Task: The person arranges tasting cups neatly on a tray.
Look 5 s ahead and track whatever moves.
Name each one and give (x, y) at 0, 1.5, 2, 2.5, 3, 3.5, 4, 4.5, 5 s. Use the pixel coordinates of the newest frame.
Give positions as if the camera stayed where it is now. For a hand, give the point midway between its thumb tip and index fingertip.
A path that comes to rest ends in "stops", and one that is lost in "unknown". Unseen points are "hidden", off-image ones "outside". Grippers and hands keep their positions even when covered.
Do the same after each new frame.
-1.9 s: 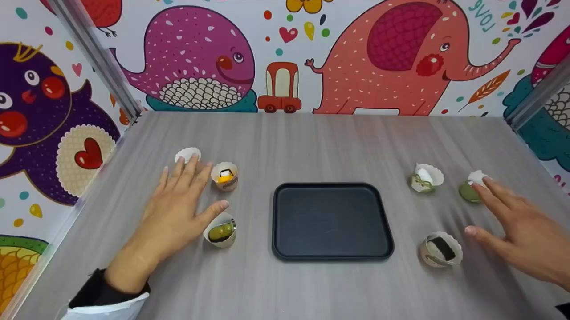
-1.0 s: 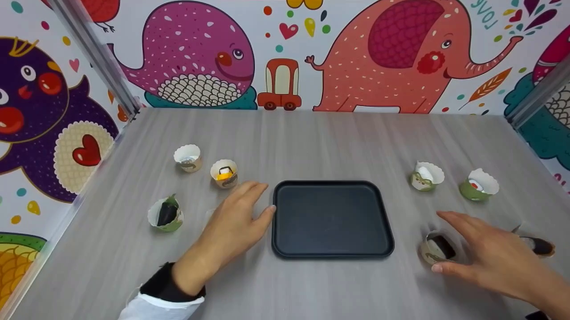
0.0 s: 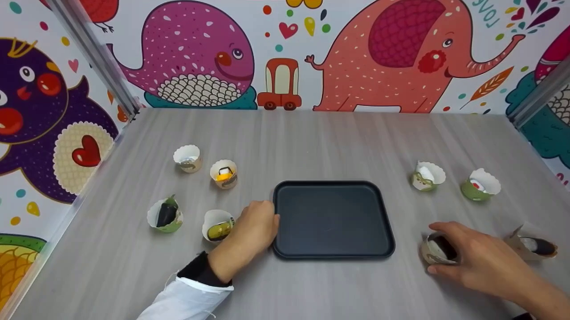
beige paper cup with black-banded sushi: (440, 250) (402, 198) (376, 184) (368, 187) stops
right hand: (427, 254) (396, 201) (370, 188) (363, 192) (363, 193) (366, 190) (408, 185) (485, 196) (527, 219)

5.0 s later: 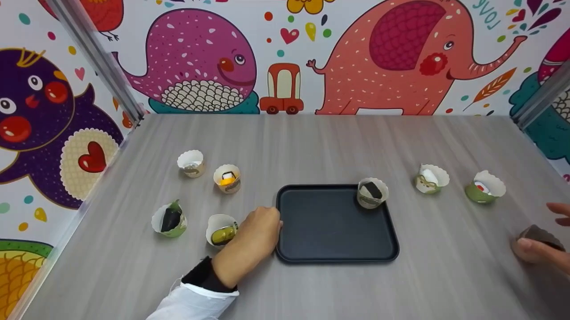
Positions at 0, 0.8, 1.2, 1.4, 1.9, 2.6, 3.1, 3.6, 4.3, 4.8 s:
brown paper cup with dark and white sushi: (537, 245) (537, 246) (535, 245) (535, 242) (532, 227) (490, 204) (453, 189) (413, 176) (362, 172) (347, 180)
right hand: (533, 222) (528, 244) (530, 246) (530, 243) (519, 227) (474, 204) (441, 191) (403, 179) (355, 177) (341, 184)

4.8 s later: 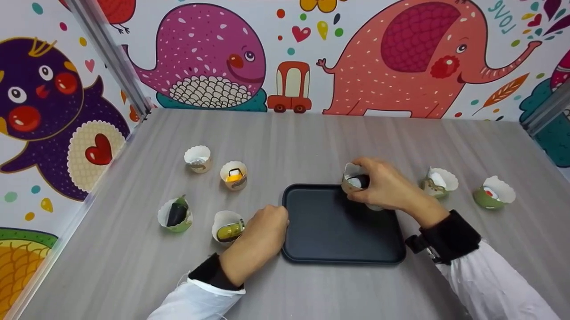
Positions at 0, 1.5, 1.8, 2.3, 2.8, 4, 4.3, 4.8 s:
brown paper cup with dark and white sushi: (355, 180) (352, 193) stops
green paper cup with red-dotted sushi: (493, 194) (493, 194) (493, 194) (493, 194) (493, 194) (492, 192) (493, 191) (499, 175)
right hand: (349, 184) (348, 196) (366, 188) (416, 188) (480, 180) (489, 198) (489, 199) (490, 182)

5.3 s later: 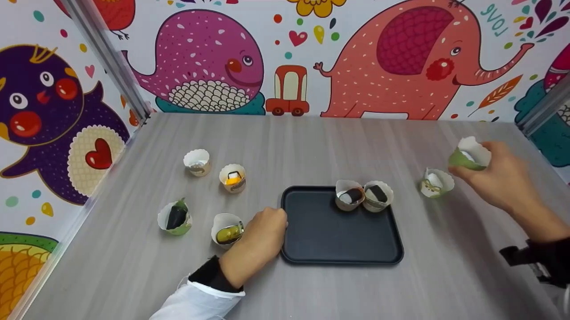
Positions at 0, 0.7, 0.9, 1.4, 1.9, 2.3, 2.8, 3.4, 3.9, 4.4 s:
green paper cup with red-dotted sushi: (469, 156) (410, 152) (391, 153) (355, 159) (326, 176) (317, 185) (319, 192) (322, 195) stops
right hand: (463, 161) (404, 158) (386, 158) (350, 165) (321, 182) (314, 191) (317, 198) (322, 202) (334, 185) (367, 175)

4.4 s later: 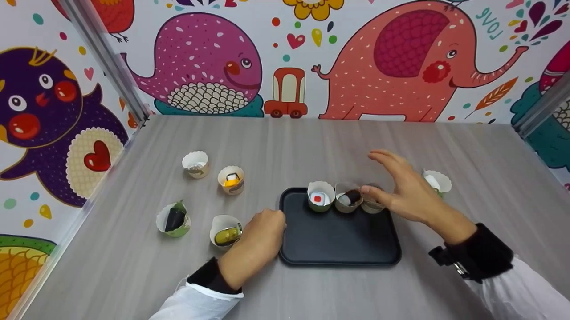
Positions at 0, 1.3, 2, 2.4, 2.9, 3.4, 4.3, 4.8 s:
green patterned paper cup with white food: (436, 183) (436, 183) (433, 185) (432, 184) (430, 178) (415, 166) (372, 156) (340, 159)
right hand: (365, 177) (430, 182) (425, 188) (426, 188) (424, 181) (408, 170) (366, 161) (334, 164)

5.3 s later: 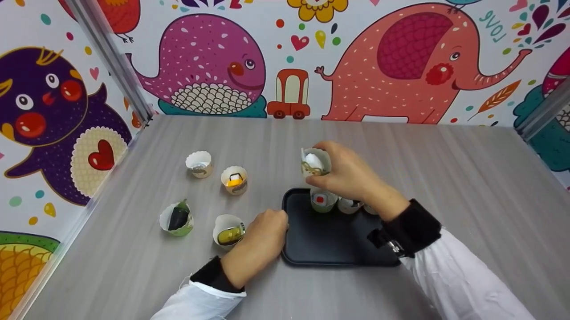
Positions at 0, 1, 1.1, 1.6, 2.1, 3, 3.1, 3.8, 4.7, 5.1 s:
green patterned paper cup with white food: (315, 164) (292, 189) (292, 190) (293, 195) stops
right hand: (310, 169) (291, 195) (291, 196) (292, 202) (292, 199) (360, 186) (377, 186) (398, 216) (394, 231) (394, 231)

